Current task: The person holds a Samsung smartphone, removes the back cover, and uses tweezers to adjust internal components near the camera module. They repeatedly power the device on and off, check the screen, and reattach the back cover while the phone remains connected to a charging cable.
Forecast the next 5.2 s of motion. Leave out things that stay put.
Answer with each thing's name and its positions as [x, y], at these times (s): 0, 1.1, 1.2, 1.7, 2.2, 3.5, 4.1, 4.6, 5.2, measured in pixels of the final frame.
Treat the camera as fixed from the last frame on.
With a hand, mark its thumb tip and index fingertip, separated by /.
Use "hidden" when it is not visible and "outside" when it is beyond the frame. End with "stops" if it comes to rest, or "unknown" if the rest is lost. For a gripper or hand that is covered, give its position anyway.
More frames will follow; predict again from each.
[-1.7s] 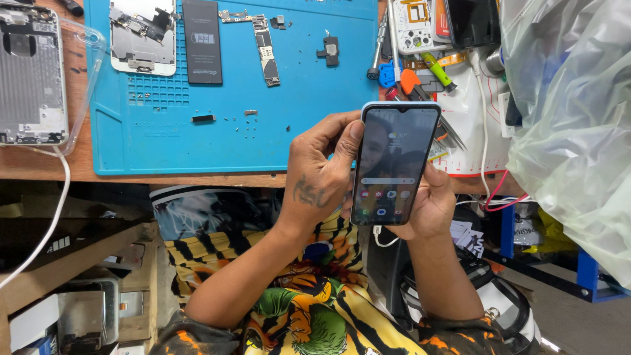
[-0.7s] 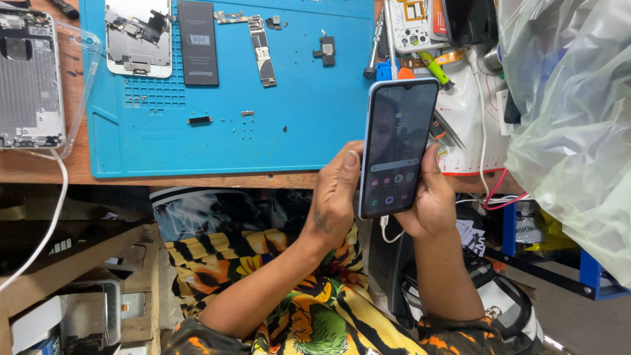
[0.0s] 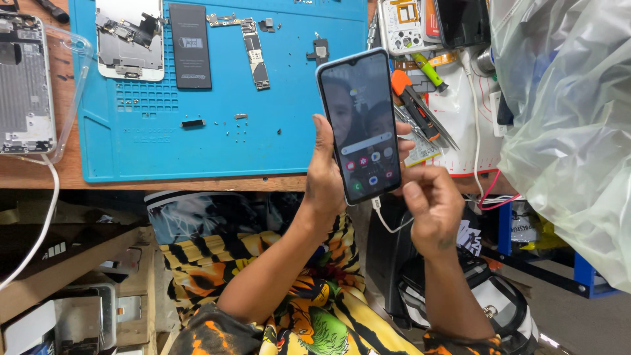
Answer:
light blue Samsung smartphone: [361, 126] [350, 114] [350, 115] [355, 116] [353, 115] [359, 119] stops
left hand: [312, 118]/[389, 113] [305, 109]/[376, 101] [304, 109]/[376, 103] [311, 109]/[381, 108] [309, 108]/[379, 107] [317, 109]/[383, 110] [314, 111]/[386, 121] [316, 111]/[386, 116] [314, 109]/[384, 111]
right hand: [410, 185]/[403, 175] [384, 186]/[394, 178] [397, 175]/[406, 166] [383, 182]/[396, 168] [363, 181]/[395, 163] [384, 186]/[400, 174] [343, 194]/[393, 165] [386, 190]/[399, 175] [404, 176]/[411, 170]

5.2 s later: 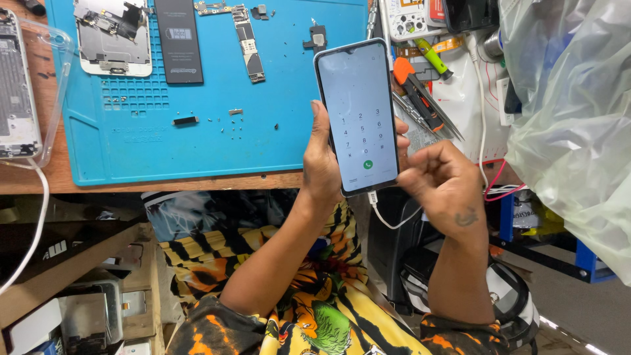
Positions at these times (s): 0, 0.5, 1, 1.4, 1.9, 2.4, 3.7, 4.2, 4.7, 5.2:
light blue Samsung smartphone: [357, 117] [353, 114] [351, 114] [348, 113] [344, 113] [349, 115] [357, 117] [363, 118] [354, 114] [354, 115]
left hand: [311, 106]/[385, 106] [308, 106]/[383, 111] [307, 108]/[381, 109] [304, 109]/[372, 98] [302, 106]/[367, 93] [303, 106]/[373, 96] [315, 110]/[396, 117] [328, 116]/[401, 132] [303, 112]/[390, 111] [304, 113]/[382, 102]
right hand: [406, 173]/[414, 166] [352, 185]/[389, 155] [349, 195]/[392, 159] [364, 198]/[400, 146] [356, 195]/[348, 190] [387, 204]/[395, 201] [408, 183]/[402, 168] [406, 153]/[403, 174] [403, 177]/[396, 166] [417, 172]/[402, 164]

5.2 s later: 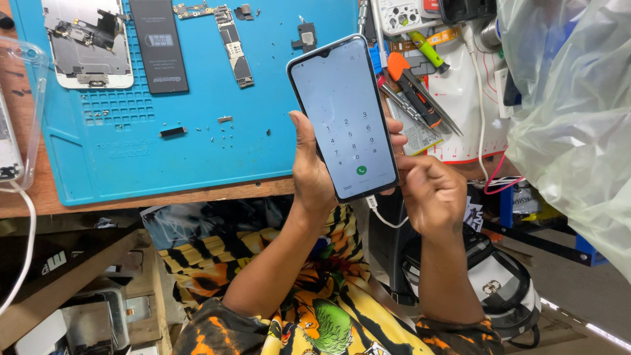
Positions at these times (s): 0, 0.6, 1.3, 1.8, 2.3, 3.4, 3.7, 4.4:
left hand: [290, 119]/[373, 103] [285, 116]/[369, 99] [306, 121]/[388, 121] [296, 115]/[376, 100] [299, 116]/[379, 108] [309, 119]/[378, 114] [312, 121]/[356, 112] [301, 114]/[378, 107]
right hand: [412, 174]/[397, 165] [418, 176]/[396, 165] [400, 153]/[409, 180] [401, 195]/[405, 173] [373, 199]/[395, 148] [376, 207]/[400, 138] [371, 189]/[401, 110] [380, 231]/[397, 154]

